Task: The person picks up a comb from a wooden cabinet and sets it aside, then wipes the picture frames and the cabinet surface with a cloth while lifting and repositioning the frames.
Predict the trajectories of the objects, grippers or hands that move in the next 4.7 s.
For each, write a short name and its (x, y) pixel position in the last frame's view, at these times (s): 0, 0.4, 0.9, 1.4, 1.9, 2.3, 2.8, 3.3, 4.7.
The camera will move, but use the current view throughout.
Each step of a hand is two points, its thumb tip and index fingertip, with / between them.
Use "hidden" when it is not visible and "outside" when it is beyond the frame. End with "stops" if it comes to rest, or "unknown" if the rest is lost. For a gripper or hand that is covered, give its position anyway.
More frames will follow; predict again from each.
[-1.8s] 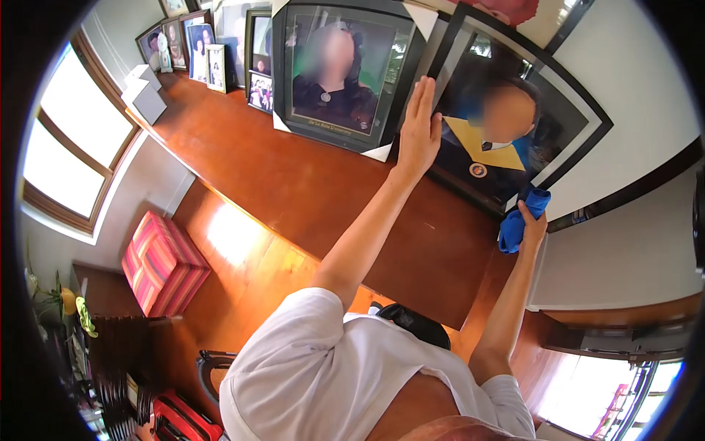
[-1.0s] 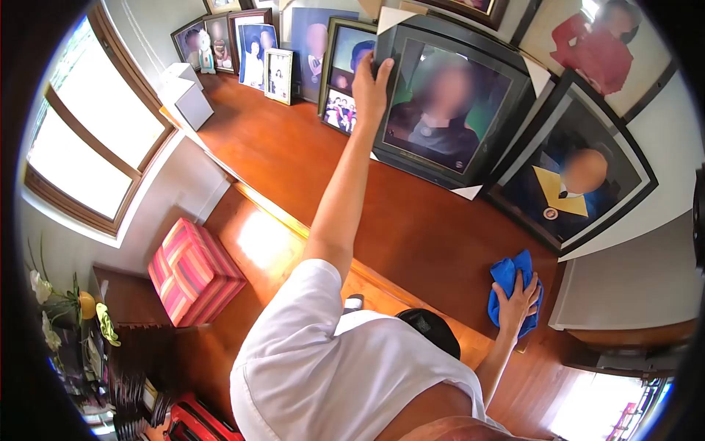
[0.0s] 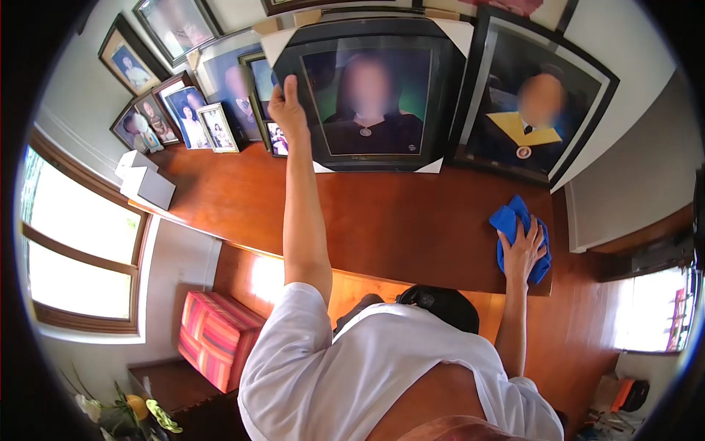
blue cleaning cloth: (519, 238) (517, 238) (412, 189) (371, 178) (375, 178) (366, 211) (346, 212) (402, 229) (378, 234)
large black portrait frame with white corners: (367, 97) (288, 118) (205, 160) (192, 180) (192, 183) (205, 162) (192, 175) (172, 179) (212, 145)
left hand: (289, 78)/(294, 81) (202, 128)/(212, 126) (132, 193)/(140, 181) (123, 214)/(131, 204) (125, 219)/(137, 207) (133, 199)/(142, 188) (120, 209)/(130, 202) (110, 213)/(115, 202) (120, 202)/(132, 191)
right hand: (502, 233)/(521, 219) (500, 233)/(514, 219) (404, 185)/(410, 170) (368, 172)/(362, 159) (373, 175)/(361, 169) (370, 210)/(350, 200) (346, 209)/(342, 193) (404, 222)/(408, 200) (376, 236)/(370, 215)

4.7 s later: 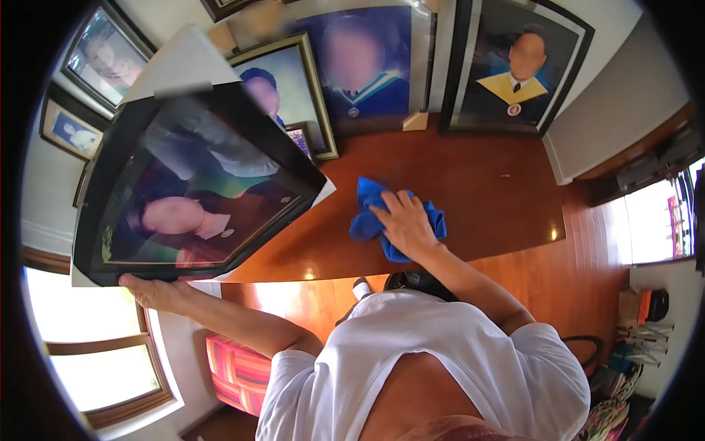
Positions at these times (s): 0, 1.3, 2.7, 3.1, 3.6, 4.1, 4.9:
blue cleaning cloth: (395, 220) (530, 208) (530, 208) (530, 208) (530, 208) (530, 208) (468, 224)
large black portrait frame with white corners: (198, 182) (365, 86) (361, 82) (363, 81) (366, 82) (360, 98) (342, 125)
left hand: (120, 278)/(126, 261) (295, 63)/(302, 87) (300, 56)/(303, 74) (304, 61)/(298, 71) (311, 95)/(294, 87) (310, 113)/(281, 106) (291, 269)/(284, 263)
right hand: (393, 223)/(381, 205) (467, 156)/(476, 138) (446, 134)/(457, 129) (446, 135)/(457, 129) (445, 134)/(458, 132) (448, 130)/(457, 123) (474, 146)/(485, 135)

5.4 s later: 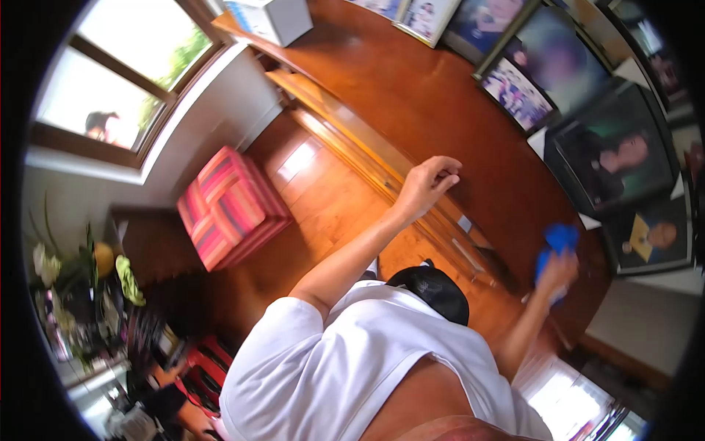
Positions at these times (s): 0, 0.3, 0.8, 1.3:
blue cleaning cloth: (556, 259) (454, 169) (436, 182) (390, 303)
left hand: (455, 178)/(456, 166) (424, 173)/(422, 153) (377, 194)/(375, 176) (374, 257)/(367, 235)
right hand: (557, 254)/(567, 246) (459, 166)/(459, 143) (442, 165)/(446, 150) (400, 240)/(387, 216)

